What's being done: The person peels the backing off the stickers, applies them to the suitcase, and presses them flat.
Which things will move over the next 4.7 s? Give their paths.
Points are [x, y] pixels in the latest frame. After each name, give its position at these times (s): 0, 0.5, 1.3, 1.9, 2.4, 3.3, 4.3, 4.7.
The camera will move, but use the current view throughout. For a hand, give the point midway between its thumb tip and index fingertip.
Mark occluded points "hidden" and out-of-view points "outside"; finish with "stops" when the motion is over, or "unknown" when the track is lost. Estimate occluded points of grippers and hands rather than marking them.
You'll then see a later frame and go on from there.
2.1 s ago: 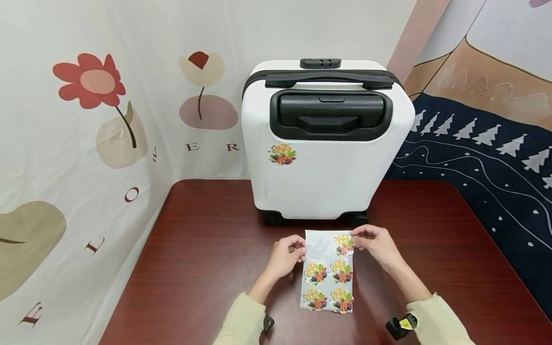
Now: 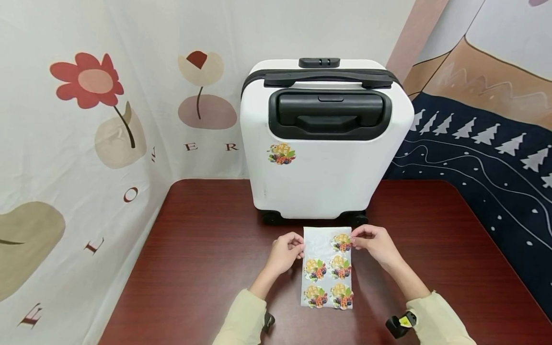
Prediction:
colorful fruit sticker: [342, 242] [341, 243] [343, 242] [338, 241] [327, 244] [322, 243] [322, 240] [322, 237]
left hand: [297, 246] [297, 246] [293, 246] [296, 241] [309, 242] [304, 242] stops
right hand: [343, 239] [343, 240] [345, 240] [340, 239] [328, 240] stops

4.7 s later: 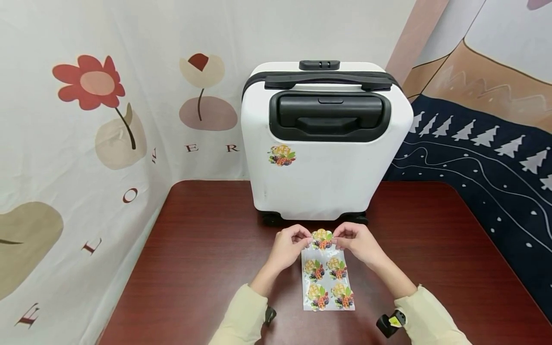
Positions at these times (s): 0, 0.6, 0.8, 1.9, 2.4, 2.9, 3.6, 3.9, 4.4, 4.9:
colorful fruit sticker: [322, 239] [319, 228] [317, 224] [313, 191] [311, 181] [312, 172] [316, 165] [316, 162] stops
left hand: [304, 239] [300, 228] [299, 223] [292, 190] [291, 179] [291, 170] [296, 165] [296, 163] stops
right hand: [325, 241] [322, 230] [321, 225] [317, 193] [317, 182] [318, 174] [321, 169] [321, 166] stops

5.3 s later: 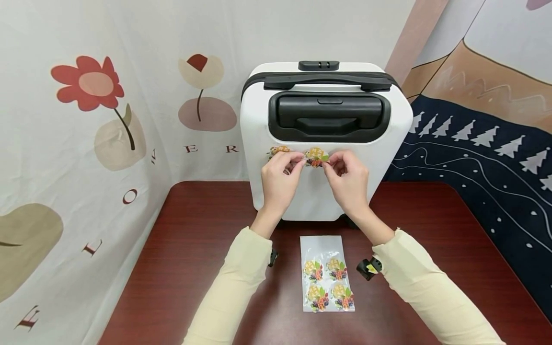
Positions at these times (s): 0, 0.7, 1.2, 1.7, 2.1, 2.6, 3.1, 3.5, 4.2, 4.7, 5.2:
right hand: [320, 162] [320, 161] [319, 161] [319, 160] [319, 160] [319, 160] [322, 159] [323, 157] [306, 156] [307, 168] [307, 164]

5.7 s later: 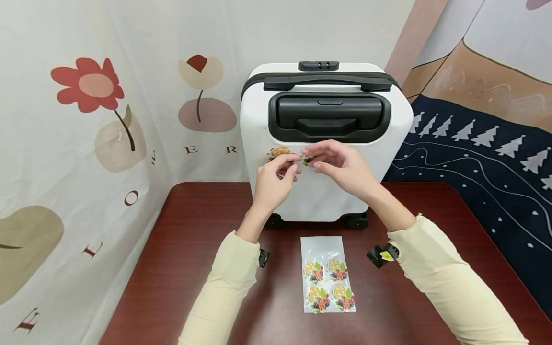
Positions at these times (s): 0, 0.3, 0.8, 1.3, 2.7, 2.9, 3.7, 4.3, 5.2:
right hand: [303, 159] [308, 167] [307, 170] [309, 158] [311, 158] [311, 157] [319, 171] [318, 156] [322, 165]

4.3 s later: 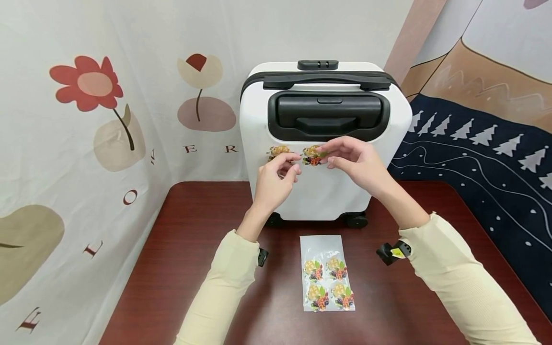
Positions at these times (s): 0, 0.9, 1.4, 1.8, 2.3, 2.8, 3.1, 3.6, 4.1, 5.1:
left hand: [292, 162] [299, 170] [299, 171] [299, 173] [296, 186] [294, 205] [291, 217] [288, 237] [289, 251] [292, 260]
right hand: [318, 155] [321, 164] [321, 168] [322, 171] [323, 185] [327, 210] [331, 225] [341, 246] [342, 255] [343, 260]

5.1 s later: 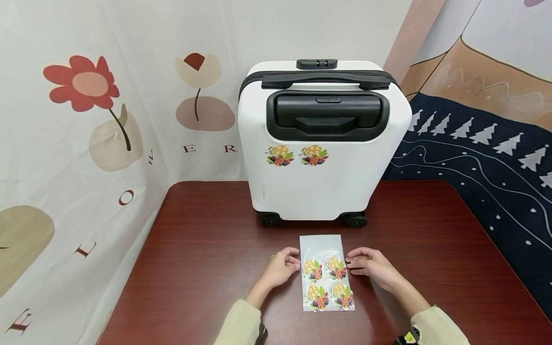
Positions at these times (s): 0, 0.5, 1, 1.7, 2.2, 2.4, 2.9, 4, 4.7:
backing sheet of fruit stickers: [325, 272] [325, 272] [324, 273] [325, 274] [325, 273] [324, 274] [324, 272] [324, 260] [323, 259]
left hand: [292, 261] [292, 261] [292, 261] [291, 261] [291, 262] [291, 262] [292, 262] [292, 251] [292, 248]

